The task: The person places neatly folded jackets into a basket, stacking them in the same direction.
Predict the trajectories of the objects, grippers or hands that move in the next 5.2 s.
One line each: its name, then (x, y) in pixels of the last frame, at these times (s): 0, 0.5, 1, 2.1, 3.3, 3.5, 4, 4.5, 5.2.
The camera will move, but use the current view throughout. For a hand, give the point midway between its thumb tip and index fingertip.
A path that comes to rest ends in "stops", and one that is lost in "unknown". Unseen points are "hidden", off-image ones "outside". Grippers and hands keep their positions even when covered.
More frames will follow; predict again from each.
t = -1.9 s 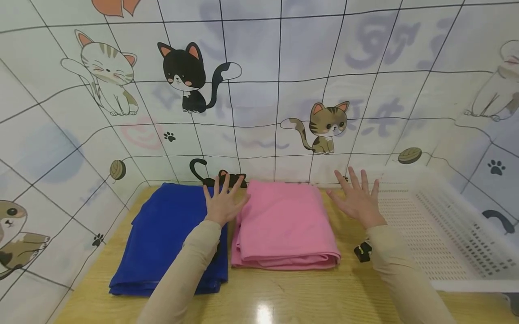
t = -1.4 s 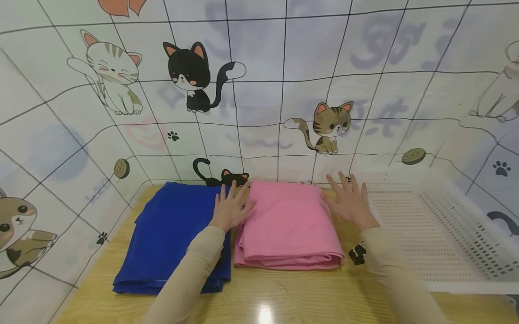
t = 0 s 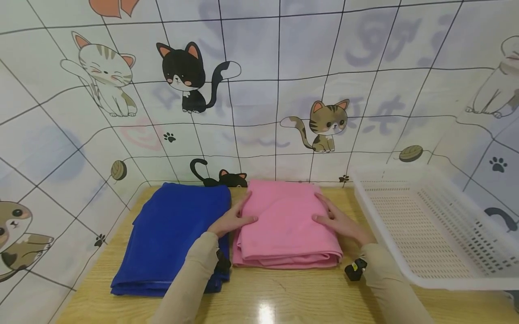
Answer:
folded pink jacket: (285, 221) (284, 222) (282, 222) (282, 208) (302, 200) (309, 200) (327, 204) (343, 206) (363, 203)
left hand: (256, 204) (253, 206) (250, 206) (248, 196) (265, 186) (272, 186) (289, 187) (303, 190) (321, 188)
right hand: (318, 203) (314, 201) (310, 201) (310, 184) (336, 178) (343, 179) (364, 184) (382, 185) (405, 179)

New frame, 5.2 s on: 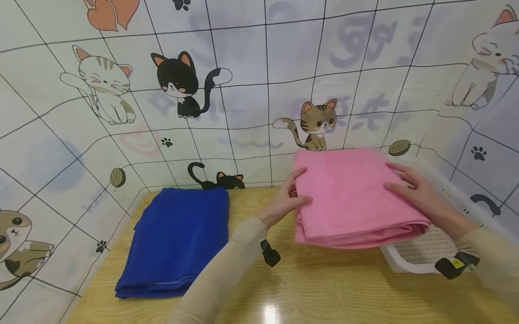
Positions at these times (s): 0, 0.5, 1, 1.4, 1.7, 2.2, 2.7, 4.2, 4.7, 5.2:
folded pink jacket: (353, 195) (369, 190) (382, 188) (394, 190) (402, 191) (408, 192) (413, 192) (418, 205) (410, 211) (411, 213)
left hand: (312, 183) (327, 179) (338, 177) (356, 183) (364, 183) (370, 184) (379, 187) (389, 200) (390, 204) (396, 213)
right hand: (391, 171) (409, 169) (421, 166) (431, 167) (435, 168) (440, 170) (446, 168) (443, 183) (430, 197) (427, 197)

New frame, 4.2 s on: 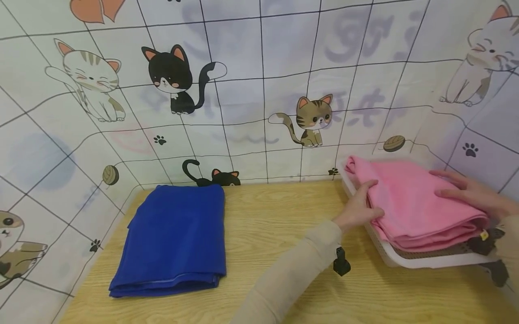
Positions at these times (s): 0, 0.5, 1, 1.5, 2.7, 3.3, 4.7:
folded pink jacket: (414, 202) (406, 208) stops
left hand: (384, 196) (385, 200) (391, 208) (388, 202) (324, 191) (303, 194) (272, 196)
right hand: (436, 178) (424, 192) (421, 192) (421, 184) (397, 177) (380, 176) (344, 175)

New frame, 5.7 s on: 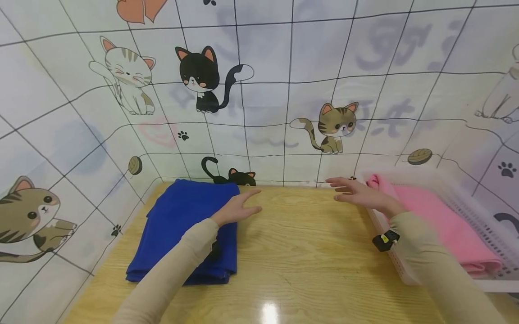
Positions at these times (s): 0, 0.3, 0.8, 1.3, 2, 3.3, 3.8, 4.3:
folded blue jacket: (188, 229) (188, 229) (188, 229) (188, 229) (188, 229) (188, 229) (193, 232) (204, 235)
left hand: (264, 199) (259, 200) (249, 201) (236, 202) (203, 198) (164, 210) (165, 215) (172, 219)
right hand: (334, 189) (327, 193) (315, 200) (300, 206) (282, 215) (290, 223) (289, 222) (282, 223)

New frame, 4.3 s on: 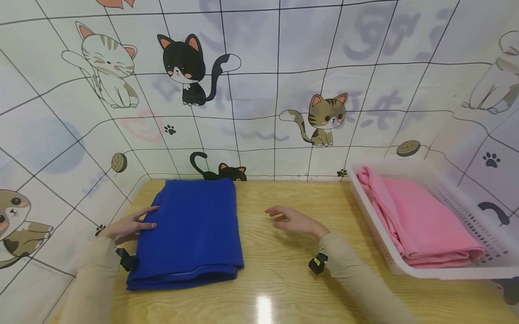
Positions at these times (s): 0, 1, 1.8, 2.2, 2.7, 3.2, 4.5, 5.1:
folded blue jacket: (193, 231) (217, 230) (233, 226) (238, 227) (250, 224) (261, 218) (285, 200) (302, 192)
left hand: (160, 217) (187, 214) (200, 204) (206, 202) (216, 199) (224, 197) (246, 177) (263, 167)
right hand: (273, 217) (252, 208) (267, 204) (273, 204) (284, 198) (293, 193) (317, 171) (333, 161)

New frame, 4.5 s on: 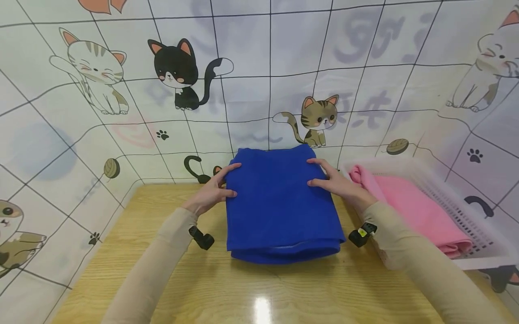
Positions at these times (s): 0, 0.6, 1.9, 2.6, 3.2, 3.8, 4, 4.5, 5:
folded blue jacket: (281, 202) (297, 193) (353, 188) (385, 178) (404, 175) (432, 179) (436, 182) (422, 190) (416, 194)
left hand: (242, 179) (258, 169) (309, 161) (338, 154) (357, 152) (383, 160) (388, 167) (376, 180) (371, 185)
right hand: (311, 171) (327, 161) (385, 153) (411, 144) (429, 141) (453, 139) (455, 142) (443, 162) (443, 175)

